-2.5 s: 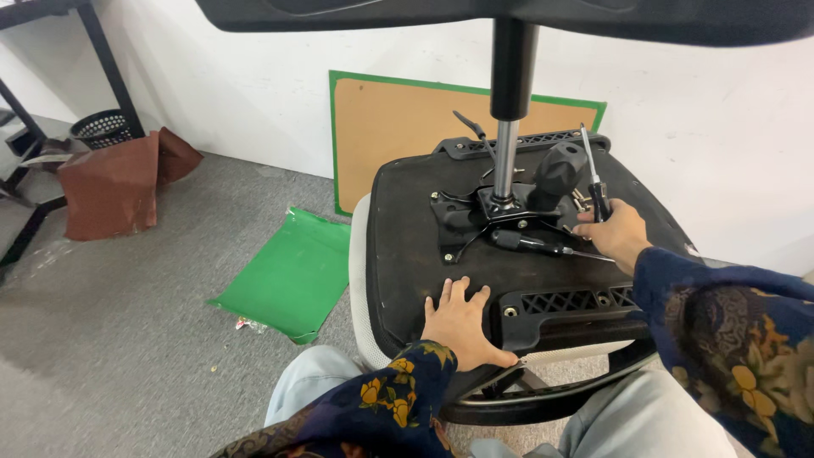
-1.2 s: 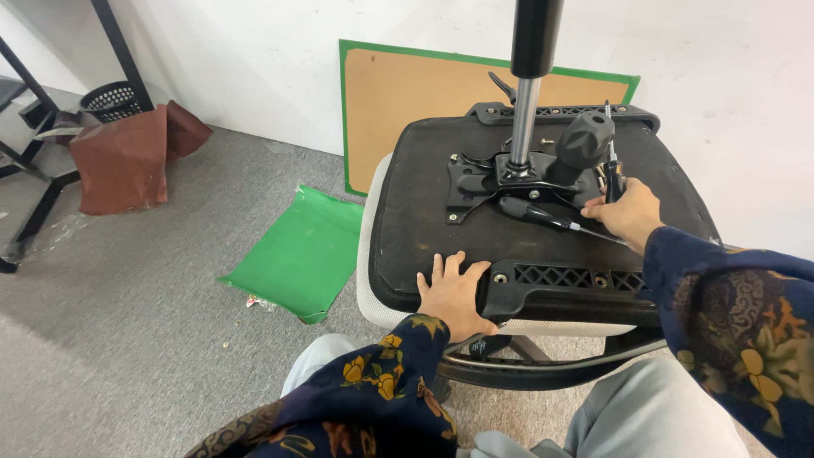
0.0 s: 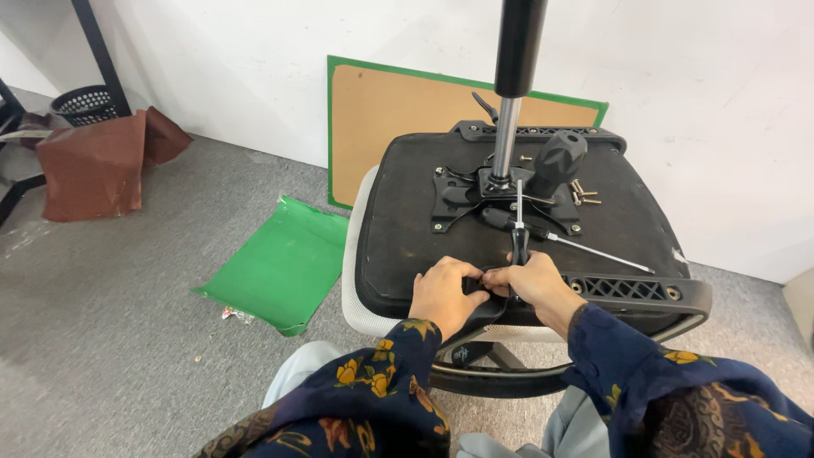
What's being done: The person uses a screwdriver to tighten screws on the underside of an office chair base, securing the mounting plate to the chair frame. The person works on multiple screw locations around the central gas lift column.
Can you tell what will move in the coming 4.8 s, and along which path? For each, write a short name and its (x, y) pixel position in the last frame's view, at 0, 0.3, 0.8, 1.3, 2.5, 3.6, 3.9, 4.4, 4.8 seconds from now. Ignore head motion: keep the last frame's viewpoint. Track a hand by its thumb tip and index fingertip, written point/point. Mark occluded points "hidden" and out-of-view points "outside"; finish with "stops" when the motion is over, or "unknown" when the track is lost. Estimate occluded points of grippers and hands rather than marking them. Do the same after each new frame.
black-handled screwdriver: (519, 232) (509, 228) (496, 225) (490, 233) (520, 245) (516, 243) (507, 234) (511, 230) (513, 224)
left hand: (485, 298)/(479, 278) (484, 294)/(482, 272) (490, 301)/(479, 274) (492, 307)/(471, 273) (477, 285)/(477, 281) (480, 289)/(477, 283) (489, 278)/(477, 279) (498, 271)/(490, 278) (497, 270)/(492, 265)
right hand: (490, 275)/(502, 265) (491, 271)/(500, 259) (485, 278)/(494, 259) (483, 281)/(495, 265) (529, 223)/(543, 203) (512, 194)/(527, 201) (513, 196)/(507, 182) (506, 186)/(531, 189) (513, 197)/(513, 180)

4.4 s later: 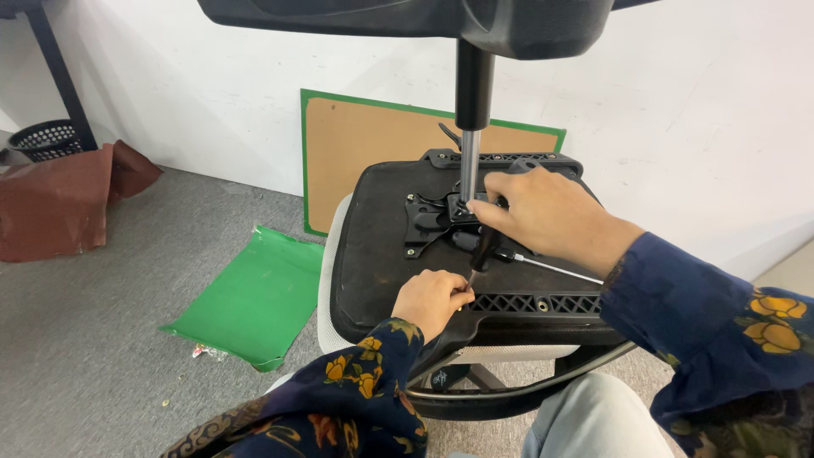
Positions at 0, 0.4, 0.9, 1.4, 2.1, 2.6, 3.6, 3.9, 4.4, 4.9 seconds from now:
left hand: (474, 293)/(467, 300) (472, 292)/(468, 287) (479, 285)/(474, 280) (451, 298)/(455, 290) (455, 308)/(447, 299) (451, 312)/(445, 297) (470, 349)/(444, 291) (469, 347)/(445, 291) (468, 344)/(445, 293) (468, 314)/(444, 295)
right hand: (476, 213)/(499, 215) (482, 224)/(482, 207) (494, 231)/(481, 212) (477, 226)/(497, 216) (496, 250)/(476, 220) (483, 249)/(472, 218) (471, 219)/(497, 217) (489, 240)/(485, 215) (497, 246)/(498, 218) (486, 232)/(515, 239)

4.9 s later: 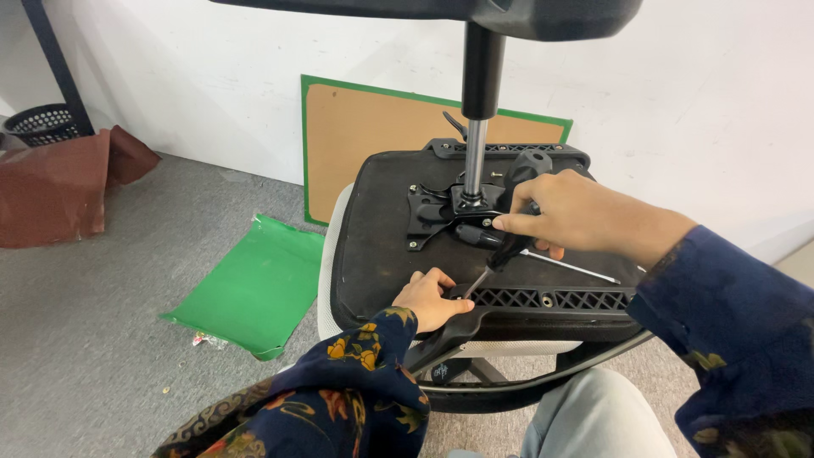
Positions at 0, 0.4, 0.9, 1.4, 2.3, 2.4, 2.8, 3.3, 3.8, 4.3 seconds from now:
black-handled screwdriver: (500, 257) (515, 229) (506, 257) (503, 247) (492, 253) (491, 253) (492, 254) (494, 256) (490, 252) (488, 247)
left hand: (472, 306)/(448, 287) (465, 303)/(448, 287) (469, 303)/(451, 285) (465, 304)/(455, 296) (468, 300)/(458, 293) (468, 302)/(458, 294) (466, 306)/(459, 291) (464, 302)/(461, 294) (463, 304)/(462, 291) (477, 278)/(467, 266)
right hand: (496, 224)/(525, 231) (531, 196)/(550, 206) (513, 227)/(527, 232) (511, 211)/(527, 216) (490, 227)/(509, 227) (487, 230)/(506, 228) (491, 243)/(496, 223) (498, 256)/(492, 231) (485, 223)/(500, 202) (479, 199)/(493, 207)

